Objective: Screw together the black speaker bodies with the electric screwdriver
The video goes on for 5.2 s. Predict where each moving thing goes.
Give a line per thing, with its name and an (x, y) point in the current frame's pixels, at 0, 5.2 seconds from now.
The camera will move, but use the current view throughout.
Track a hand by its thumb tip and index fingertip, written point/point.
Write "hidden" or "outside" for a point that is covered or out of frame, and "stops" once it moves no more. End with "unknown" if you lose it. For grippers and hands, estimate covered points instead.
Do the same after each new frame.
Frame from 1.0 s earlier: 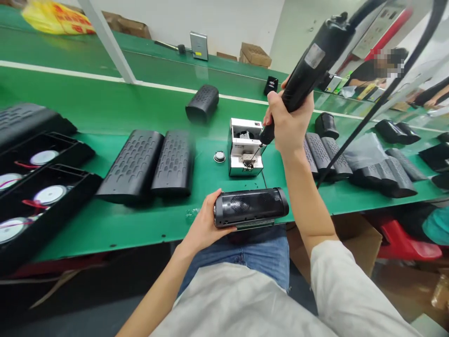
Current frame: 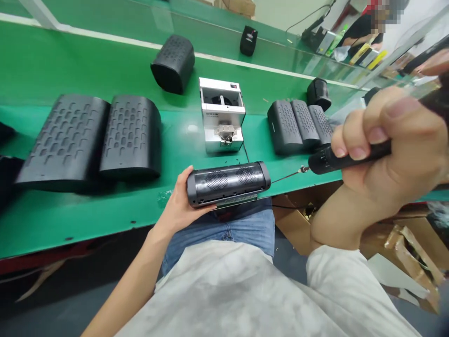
left hand: (215, 205)/(192, 167) (208, 201)/(215, 174)

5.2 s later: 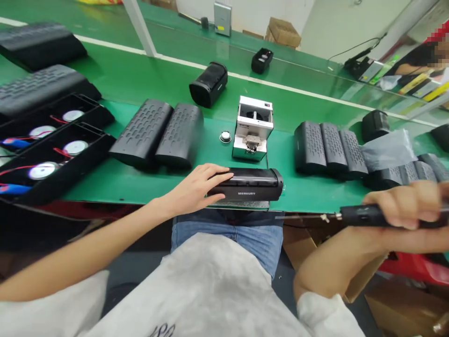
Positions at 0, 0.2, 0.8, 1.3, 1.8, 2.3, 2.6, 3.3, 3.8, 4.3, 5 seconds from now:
black electric screwdriver: (410, 215) (385, 176) (300, 44) (264, 69) (208, 49) (216, 90) (208, 84) (307, 39) (295, 55) (260, 60) (377, 42)
left hand: (224, 198)/(235, 175) (222, 204)/(219, 163) (225, 210)/(217, 166) (227, 211)/(221, 170) (227, 212)/(220, 170) (227, 212)/(221, 172) (227, 212)/(221, 172) (225, 210)/(219, 172) stops

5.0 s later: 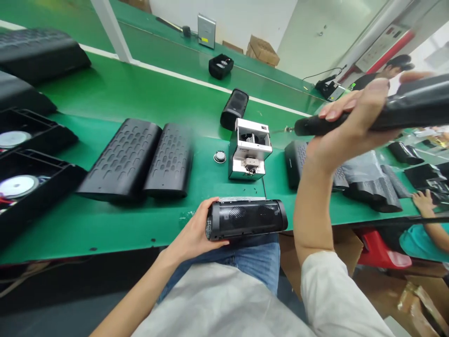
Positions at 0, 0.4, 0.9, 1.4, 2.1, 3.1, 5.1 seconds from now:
black electric screwdriver: (386, 112) (361, 115) (304, 98) (301, 136) (273, 149) (314, 112) (321, 159)
right hand: (362, 83)/(381, 81) (339, 97)/(361, 89) (272, 105)/(288, 104) (272, 126)/(290, 113) (231, 164)/(243, 158) (290, 105)/(304, 101) (298, 160)/(304, 155)

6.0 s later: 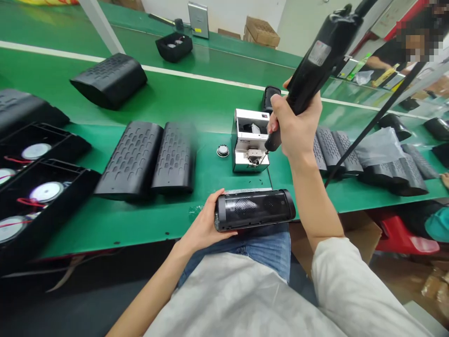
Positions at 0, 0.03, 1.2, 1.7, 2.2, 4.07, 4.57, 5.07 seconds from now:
black electric screwdriver: (309, 78) (314, 77) hidden hidden hidden (284, 211) (353, 165) hidden
left hand: (236, 230)/(223, 190) (236, 230)/(223, 190) (243, 245)/(230, 194) (245, 243)/(233, 190) (238, 233)/(222, 186) (241, 238)/(232, 193) unknown

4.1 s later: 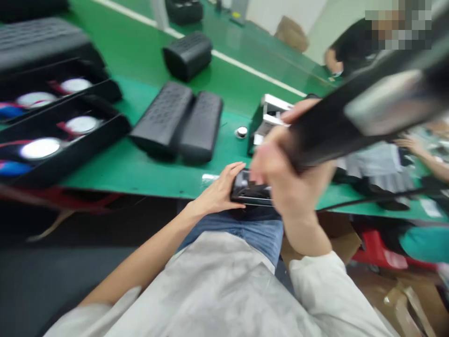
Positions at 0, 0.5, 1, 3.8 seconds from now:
black electric screwdriver: (340, 122) (388, 98) (438, 73) (370, 93)

